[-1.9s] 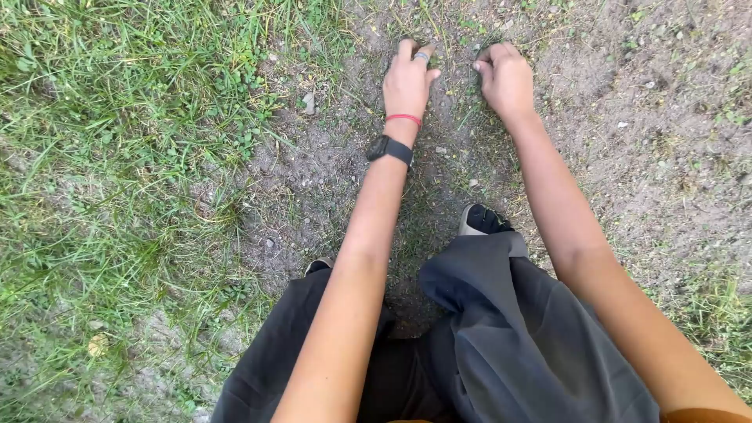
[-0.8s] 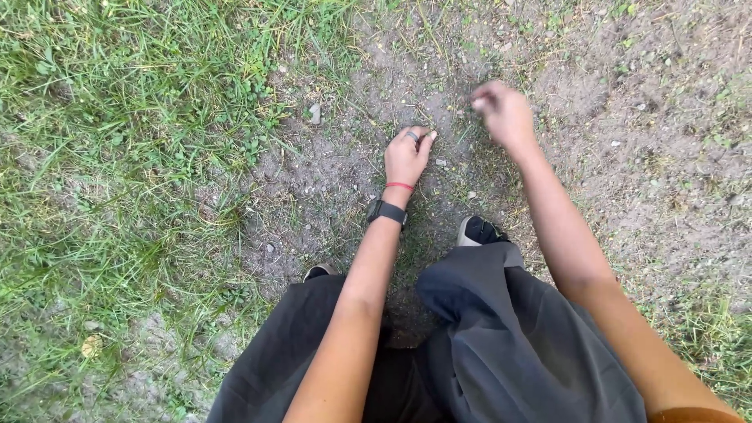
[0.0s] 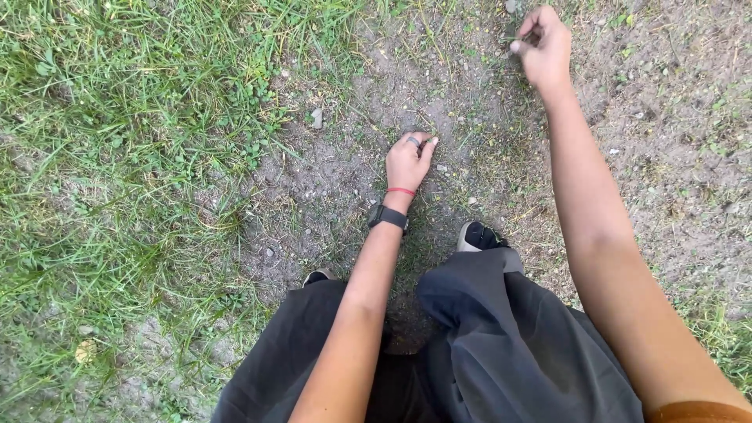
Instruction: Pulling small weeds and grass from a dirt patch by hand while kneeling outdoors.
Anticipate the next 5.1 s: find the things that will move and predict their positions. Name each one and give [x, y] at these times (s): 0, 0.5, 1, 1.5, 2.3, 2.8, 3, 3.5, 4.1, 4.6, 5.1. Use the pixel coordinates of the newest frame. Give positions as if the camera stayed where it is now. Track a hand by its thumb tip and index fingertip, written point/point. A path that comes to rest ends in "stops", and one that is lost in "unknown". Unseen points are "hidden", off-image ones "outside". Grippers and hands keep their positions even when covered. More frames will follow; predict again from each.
small green weed sprig: hidden hidden hidden hidden hidden hidden hidden [450, 105] [475, 127] [471, 132] hidden
left hand: [435, 140]/[431, 139] [439, 142]/[435, 139] [437, 148]/[434, 144] [439, 145]/[436, 145] [439, 141]/[436, 143] [440, 147]/[439, 142] [440, 144]/[438, 144] [440, 147]/[437, 147] [440, 151]/[437, 147] [440, 151]/[436, 149] [380, 110]/[383, 77]
right hand: [515, 47]/[524, 33] outside outside [501, 3]/outside [497, 6]/outside [465, 117]/[480, 108] [487, 78]/[496, 70] [440, 113]/[450, 104] [463, 137]/[474, 120] [465, 135]/[474, 122] unknown

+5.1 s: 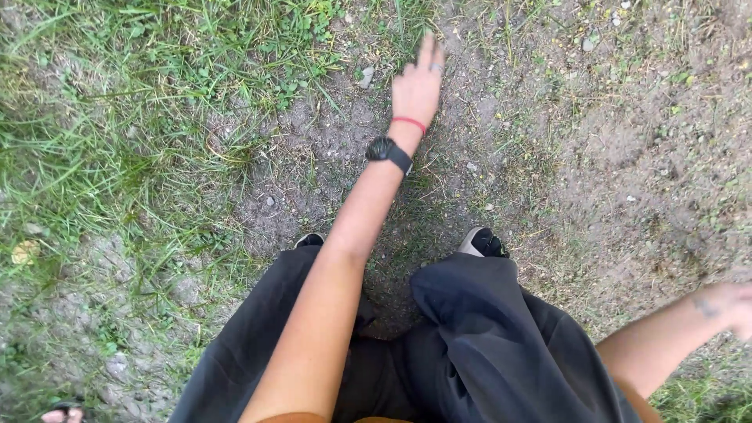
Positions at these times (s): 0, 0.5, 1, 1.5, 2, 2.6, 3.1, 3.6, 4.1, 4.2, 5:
left hand: [424, 83]/[439, 50] [390, 77]/[394, 61] [334, 134]/[339, 97] [354, 182]/[341, 102] [365, 77]/[368, 44] [354, 147]/[360, 149] [349, 69]/[364, 42] [347, 95]/[355, 92] [359, 61]/[343, 56] [357, 62]/[343, 67] [354, 131]/[328, 103]

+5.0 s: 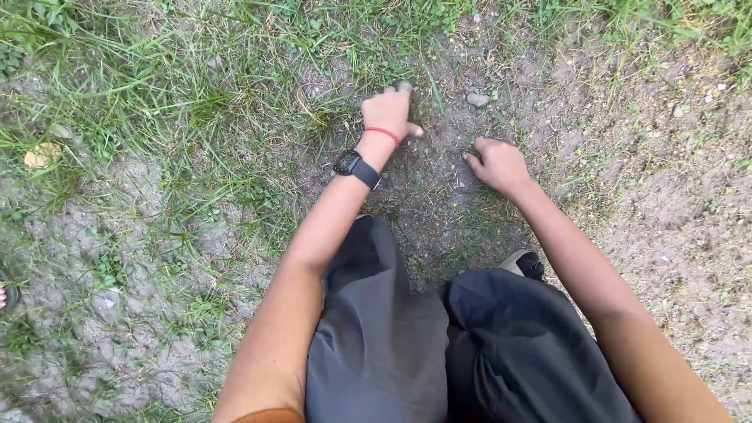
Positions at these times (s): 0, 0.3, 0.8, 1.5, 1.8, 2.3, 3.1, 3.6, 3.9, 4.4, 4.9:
clump of grass and weeds: hidden hidden hidden hidden hidden hidden hidden outside outside [497, 27] [445, 22]
left hand: [421, 127]/[405, 92] [406, 84]/[389, 56] [415, 125]/[417, 136] [409, 58]/[401, 74] [446, 87]/[436, 106] [443, 27]/outside [401, 94]/[394, 97] stops
right hand: [466, 158]/[478, 161] [466, 154]/[479, 164] [466, 153]/[480, 161] [465, 154]/[480, 162] [464, 156]/[479, 160] [465, 154]/[480, 163] [468, 103]/[470, 100] [452, 16]/outside [449, 6]/outside [488, 55]/[491, 73] [451, 36]/[449, 20]

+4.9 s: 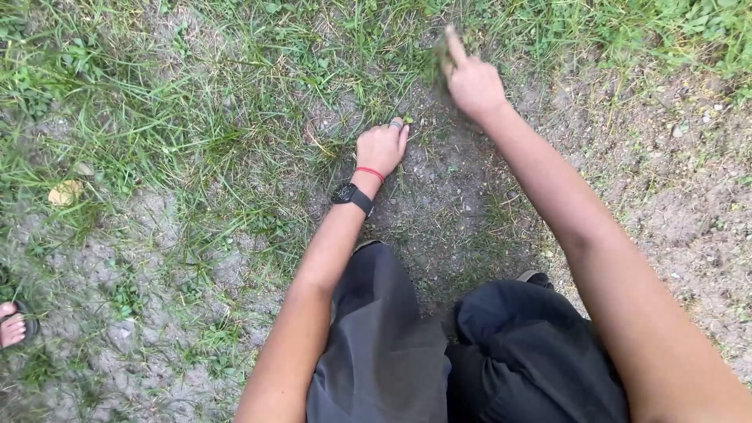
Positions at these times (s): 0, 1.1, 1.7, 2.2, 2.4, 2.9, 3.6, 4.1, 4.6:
clump of grass and weeds: [447, 56] [476, 157] [484, 167] [487, 162] [487, 164] [487, 164] [486, 164] [486, 168] [488, 170]
tuft of green grass blades: [407, 120] [447, 99] [441, 65] [442, 79] [426, 65] [448, 56] [434, 78] [430, 97] [418, 58]
left hand: [405, 126]/[398, 132] [440, 107]/[441, 90] [448, 90]/[446, 92] [439, 94]/[455, 63] [444, 71]/[442, 43] [440, 67]/[436, 59] [447, 109]/[448, 109] [436, 100]/[439, 93] [422, 69]/[427, 61]
right hand: [452, 70]/[450, 54] [476, 174]/[483, 160] [470, 170]/[480, 153] [483, 175]/[482, 150] [483, 176]/[482, 151] [483, 175]/[480, 151] [481, 174]/[479, 149] [491, 179]/[482, 149] [499, 182]/[485, 149]

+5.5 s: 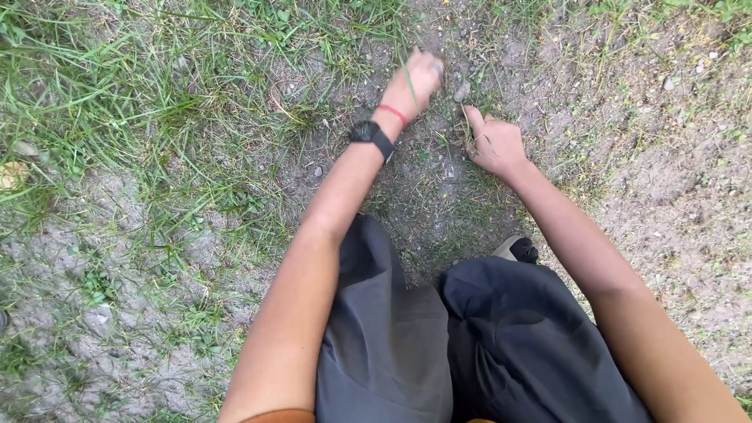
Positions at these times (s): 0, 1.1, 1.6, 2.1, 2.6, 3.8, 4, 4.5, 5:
clump of grass and weeds: [474, 132] [471, 129] [423, 129] [515, 124] [493, 75] [507, 91] [504, 91] [500, 87] [502, 84]
tuft of green grass blades: [411, 68] [420, 136] hidden hidden hidden hidden hidden hidden hidden
left hand: [434, 86]/[438, 76] [432, 161]/[435, 163] [397, 106]/[405, 97] [396, 116]/[397, 102] [417, 156]/[415, 93] [437, 168]/[429, 165] [402, 93]/[400, 98] [395, 101]/[390, 104] [354, 62]/[329, 56]
right hand: [472, 142]/[468, 110] [464, 132]/[466, 112] [395, 182]/[394, 136] [522, 141]/[505, 138] [479, 99]/[482, 102] [489, 111]/[498, 106] [487, 108]/[497, 104] stops

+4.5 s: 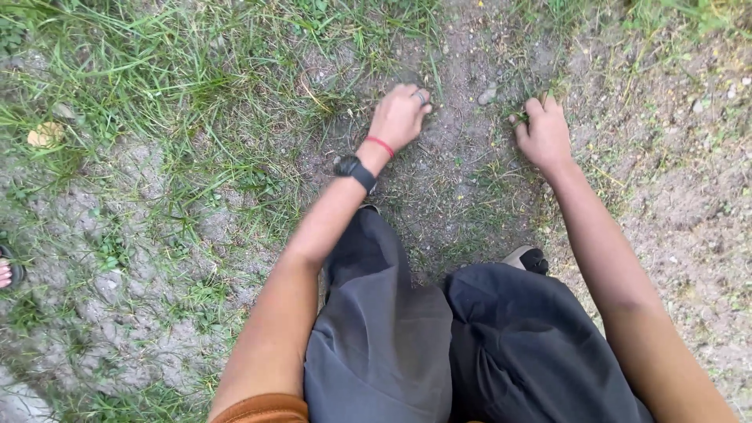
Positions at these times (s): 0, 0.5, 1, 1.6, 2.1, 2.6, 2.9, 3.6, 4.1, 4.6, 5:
left hand: [426, 103]/[420, 106] [389, 62]/[365, 54] [379, 76]/[382, 94] [394, 40]/[397, 3] [393, 26]/[383, 40] [403, 110]/[394, 116] [357, 59]/[349, 48] [367, 23]/[364, 31] [369, 24]/[371, 55] [359, 44]/[347, 30] [334, 32]/[324, 37]

